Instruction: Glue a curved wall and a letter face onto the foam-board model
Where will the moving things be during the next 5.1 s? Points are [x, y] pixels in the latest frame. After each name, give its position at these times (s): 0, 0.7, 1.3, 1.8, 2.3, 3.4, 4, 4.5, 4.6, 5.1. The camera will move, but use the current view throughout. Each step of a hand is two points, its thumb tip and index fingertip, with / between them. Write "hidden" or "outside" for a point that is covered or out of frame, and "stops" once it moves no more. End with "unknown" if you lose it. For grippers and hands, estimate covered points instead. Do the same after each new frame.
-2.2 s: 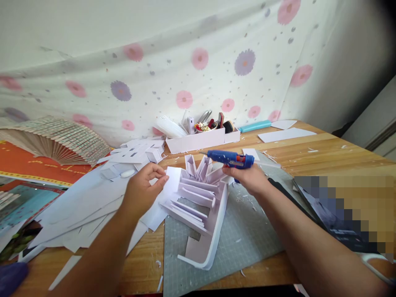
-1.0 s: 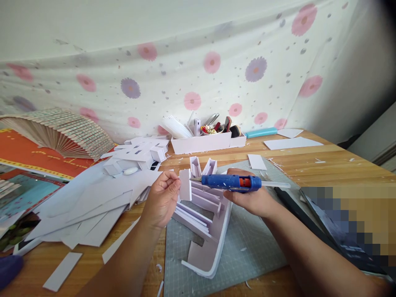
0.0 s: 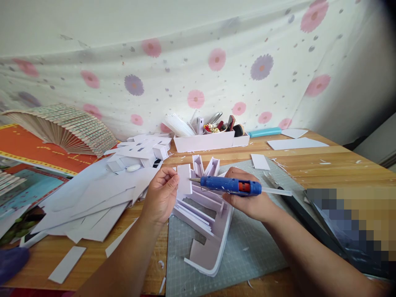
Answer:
blue hot glue gun: [231, 186] [231, 186] [227, 191] [236, 178] [235, 179] [198, 178] [196, 179] [205, 173] [215, 169] [241, 168]
small white foam-board wall piece: [184, 179] [182, 179] [177, 176] [178, 190] hidden hidden hidden hidden hidden hidden
left hand: [180, 176]/[174, 176] [179, 176]/[173, 175] [173, 174]/[167, 174] [173, 186]/[174, 190] [180, 189]/[180, 194] [176, 190]/[176, 196] [176, 191]/[178, 197] [176, 191]/[177, 196] [174, 191]/[180, 190] [179, 192]/[194, 182]
right hand: [223, 193]/[235, 197] [225, 195]/[238, 198] [225, 199]/[234, 201] [230, 187]/[242, 187] [229, 188]/[240, 190] [204, 183]/[205, 181] [200, 183]/[204, 182] [212, 180]/[212, 179] [219, 180]/[219, 176] [237, 179]/[238, 178]

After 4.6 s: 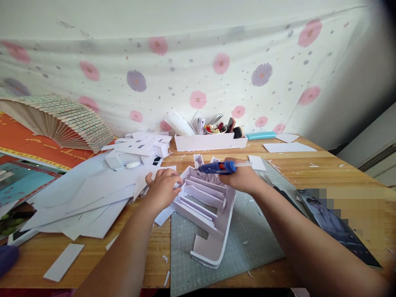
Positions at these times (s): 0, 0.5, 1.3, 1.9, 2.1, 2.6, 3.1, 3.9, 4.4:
blue hot glue gun: [218, 167] [243, 167] [247, 163] [252, 161] [252, 159] [252, 160] [256, 157] [255, 158] [252, 159]
left hand: [176, 188]/[182, 187] [182, 189]/[196, 180] [194, 189]/[199, 187] [173, 168]/[173, 172] [174, 172]/[174, 172] [177, 180]/[176, 179] [184, 187]/[178, 189] [190, 183]/[189, 171] [185, 185]/[186, 172]
right hand: [222, 178]/[222, 174] [240, 177]/[240, 176] [243, 173]/[245, 171] [245, 168]/[247, 168] [244, 168]/[246, 168] stops

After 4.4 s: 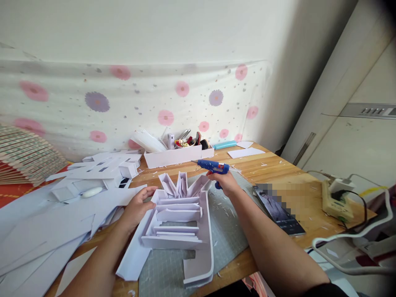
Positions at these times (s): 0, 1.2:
blue hot glue gun: [213, 167] [267, 135]
walled foam-board character model: [178, 221] [166, 207]
left hand: [155, 204]/[157, 190] [147, 193]/[144, 186]
right hand: [209, 176]/[208, 175] [252, 144]/[253, 145]

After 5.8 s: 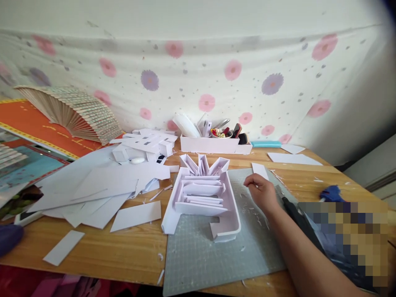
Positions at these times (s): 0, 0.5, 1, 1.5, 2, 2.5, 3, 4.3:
walled foam-board character model: [202, 194] [202, 194] [202, 194] [202, 194] [202, 194] [206, 195] [215, 196] [217, 199]
flat white foam-board character face: [147, 140] [147, 140] [142, 133] [200, 191] [202, 188] [205, 189] [215, 190] [218, 189]
right hand: [250, 187]/[245, 188] [247, 186]/[243, 188] [246, 185]/[241, 188] [231, 187]/[226, 176] [229, 186]/[224, 178] [233, 186]/[226, 180] [241, 182]/[236, 178] [244, 184]/[237, 174]

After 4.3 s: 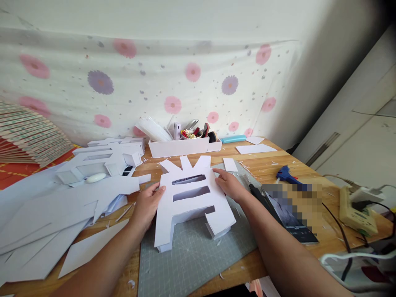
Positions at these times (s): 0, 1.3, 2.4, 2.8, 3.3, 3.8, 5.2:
blue hot glue gun: [288, 177] hidden [224, 159] [224, 159] [214, 156] [212, 155] [197, 153]
flat white foam-board character face: [191, 191] [191, 189] [147, 177] [122, 171] stops
left hand: [167, 186]/[166, 182] [184, 191]/[193, 184] unknown

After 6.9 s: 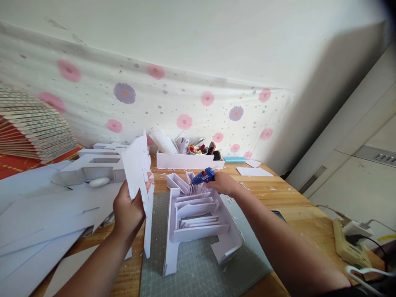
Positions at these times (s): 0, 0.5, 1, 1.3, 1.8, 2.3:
blue hot glue gun: [204, 177] [195, 169] [184, 166] [188, 168] [200, 174] [182, 169]
right hand: [207, 185]/[209, 188] [197, 178]/[199, 179] [186, 173]/[188, 173] [190, 175]/[192, 176] [204, 183]/[206, 185] [185, 175]/[187, 176]

